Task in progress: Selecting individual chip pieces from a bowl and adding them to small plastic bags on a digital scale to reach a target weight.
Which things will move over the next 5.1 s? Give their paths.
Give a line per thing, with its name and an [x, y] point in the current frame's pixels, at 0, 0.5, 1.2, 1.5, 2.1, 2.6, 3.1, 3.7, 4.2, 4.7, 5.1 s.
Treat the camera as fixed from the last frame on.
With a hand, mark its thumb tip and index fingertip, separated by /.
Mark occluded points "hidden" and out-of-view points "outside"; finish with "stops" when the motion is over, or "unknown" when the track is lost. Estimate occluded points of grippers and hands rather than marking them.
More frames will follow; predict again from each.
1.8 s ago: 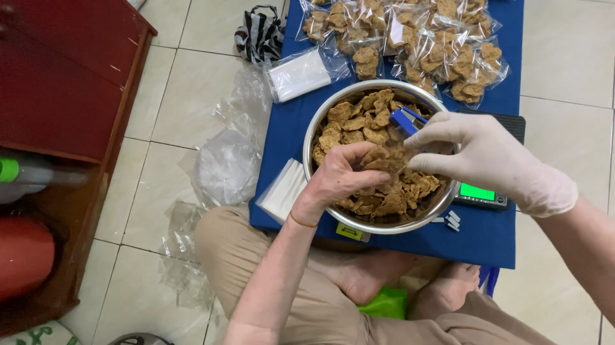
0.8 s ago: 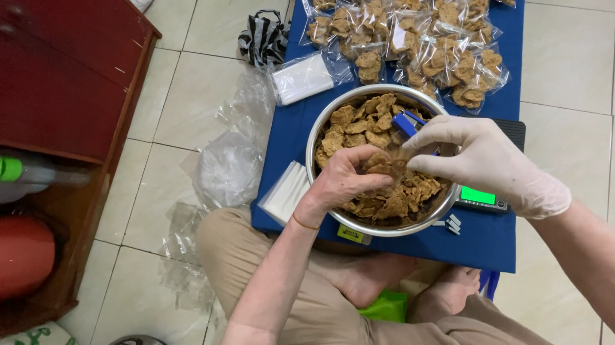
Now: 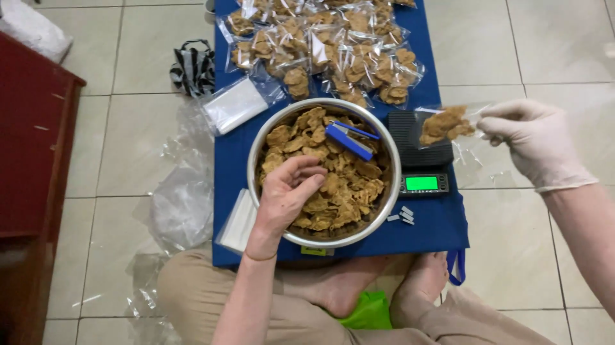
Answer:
small clear plastic bag of chips: [448, 125] [437, 137] [439, 138] [439, 138] [439, 138] [439, 138] [438, 137] [456, 140] [338, 190] [336, 186] [331, 187]
left hand: [321, 178]/[320, 160] [325, 177]/[324, 162] [327, 180]/[326, 162] [328, 177]/[327, 160] [325, 176]/[323, 157] [328, 176]/[325, 159] [325, 175]/[322, 159] [327, 180]/[325, 160] [335, 209]/[337, 166] [336, 198]/[336, 171] [335, 194]/[337, 176]
right hand: [476, 125]/[482, 115] [469, 130]/[463, 131] [503, 156]/[495, 158] [508, 173]/[500, 173] [485, 139]/[481, 132] [477, 146]/[472, 139] [466, 143]/[466, 139] [498, 142]/[495, 140] [357, 188]/[357, 188] [364, 173]/[361, 183] [353, 195]/[353, 192]

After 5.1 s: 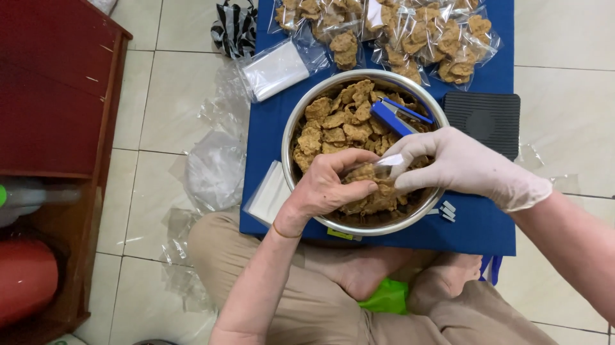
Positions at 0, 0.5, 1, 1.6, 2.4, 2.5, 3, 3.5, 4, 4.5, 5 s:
small clear plastic bag of chips: [371, 175] [365, 173] [364, 170] [349, 145] [391, 172] [418, 161] [511, 128] [495, 133] stops
brown chip piece: hidden hidden [377, 167] [427, 133] hidden hidden hidden hidden hidden hidden hidden
left hand: [375, 185]/[380, 166] [371, 179]/[374, 156] [371, 176]/[373, 151] [349, 153]/[344, 130] [375, 187]/[381, 153] [374, 184]/[379, 146] [370, 171]/[369, 148] stops
right hand: [395, 189]/[396, 185] [384, 188]/[385, 183] [379, 176]/[384, 173] [437, 132]/[441, 138] [417, 165]/[415, 162] [451, 153]/[450, 146] [551, 135]/[551, 129] [572, 124]/[536, 140] [579, 144]/[551, 151] [580, 133]/[546, 148] [549, 139]/[539, 140]

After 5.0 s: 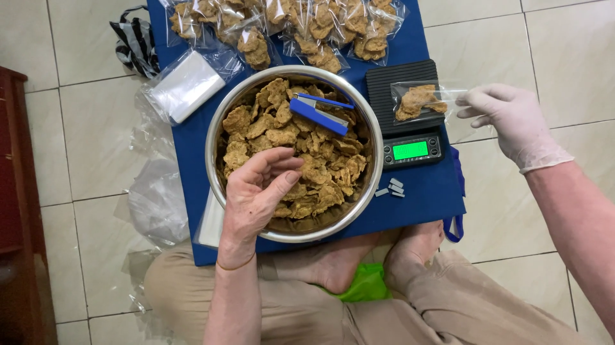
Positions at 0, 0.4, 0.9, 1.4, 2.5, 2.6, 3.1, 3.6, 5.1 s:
small clear plastic bag of chips: [421, 102] [421, 101] [431, 89] [291, 171] [287, 156] [291, 158] [279, 151] [281, 151] [293, 157]
left hand: [296, 175]/[293, 152] [297, 175]/[294, 152] [300, 183]/[293, 150] [293, 187]/[294, 176] [285, 174]/[282, 151] [291, 178]/[287, 154] [280, 169]/[271, 145] [284, 170]/[273, 148] [292, 180]/[283, 152]
right hand: [467, 98]/[459, 100] [453, 100]/[454, 105] [468, 96]/[468, 93] [304, 168]/[288, 153] [347, 164]/[348, 160] [348, 156]/[347, 153] [335, 166]/[335, 165] [346, 156]/[348, 160] [345, 161]/[350, 164]

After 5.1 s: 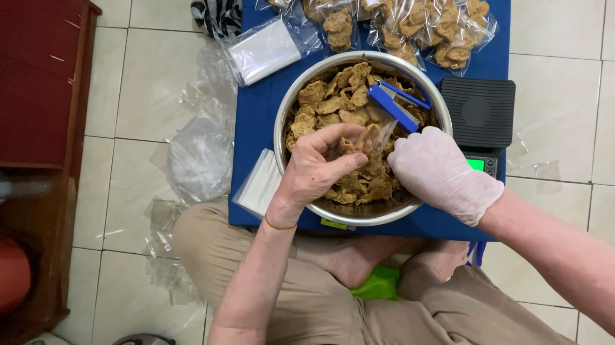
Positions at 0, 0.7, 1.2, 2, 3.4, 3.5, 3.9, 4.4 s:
small clear plastic bag of chips: [365, 140] [375, 151] [376, 160] [369, 158] [373, 162] [373, 161] [371, 155] [369, 151]
left hand: [366, 160]/[363, 132] [372, 164]/[374, 135] [377, 174]/[385, 145] [366, 155]/[370, 134] [373, 176]/[381, 149] [374, 175]/[380, 146] [371, 172]/[375, 151] [370, 173]/[372, 143]
right hand: [405, 158]/[408, 163] [433, 130]/[431, 133] [399, 148]/[386, 142] [383, 154]/[380, 143] [402, 148]/[404, 152] [401, 144]/[406, 143] [405, 153]/[389, 160] [389, 143]/[386, 140]

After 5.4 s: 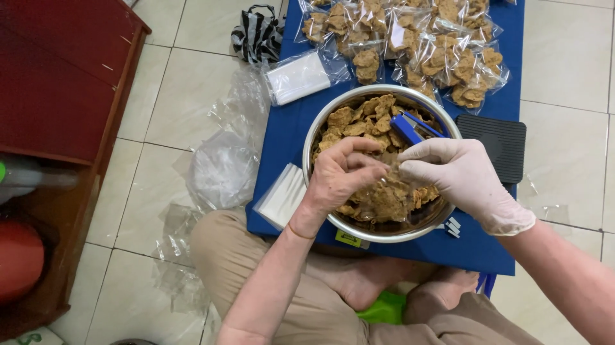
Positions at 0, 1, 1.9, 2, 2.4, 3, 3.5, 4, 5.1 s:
left hand: [382, 172]/[382, 147] [375, 160]/[380, 154] [370, 166]/[380, 164] [371, 167]/[380, 163] [380, 166]/[381, 162] [381, 162]/[383, 154] [371, 161]/[377, 160] [369, 165]/[377, 163] [388, 173]/[384, 171]
right hand: [401, 169]/[398, 162] [400, 163]/[396, 154] [415, 171]/[405, 157] [410, 163]/[405, 159] [406, 167]/[403, 158] [410, 160]/[404, 157] [407, 161]/[407, 156] [409, 164]/[407, 160] [412, 161]/[410, 149]

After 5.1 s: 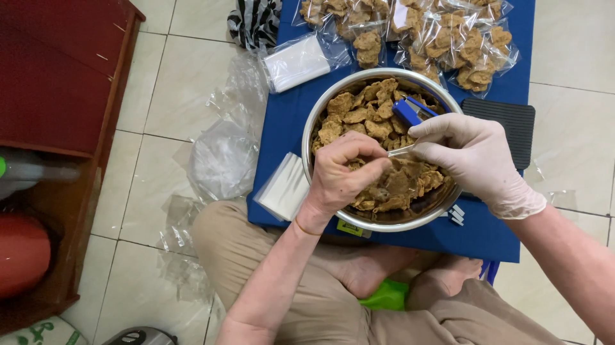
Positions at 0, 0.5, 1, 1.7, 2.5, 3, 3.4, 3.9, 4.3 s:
small clear plastic bag of chips: [398, 179] [395, 177] [382, 173] [378, 176] [384, 185] [383, 185] [382, 186] [388, 180] [388, 176]
blue stapler: [410, 113] [410, 113] [410, 113] [409, 123] [407, 129] [404, 130] [405, 130] [418, 126] [427, 122]
left hand: [389, 161]/[385, 158] [388, 157]/[391, 147] [374, 148]/[376, 145] [372, 151]/[375, 150] [380, 162]/[382, 160] [380, 160]/[382, 159] [380, 162]/[382, 160] [386, 155]/[385, 150] [377, 151]/[375, 147]
right hand: [414, 148]/[413, 135] [410, 148]/[401, 137] [451, 104]/[440, 86] [418, 142]/[429, 119] [395, 154]/[394, 131] [388, 155]/[392, 134] [390, 153]/[394, 133] [397, 150]/[403, 124] [403, 144]/[410, 117]

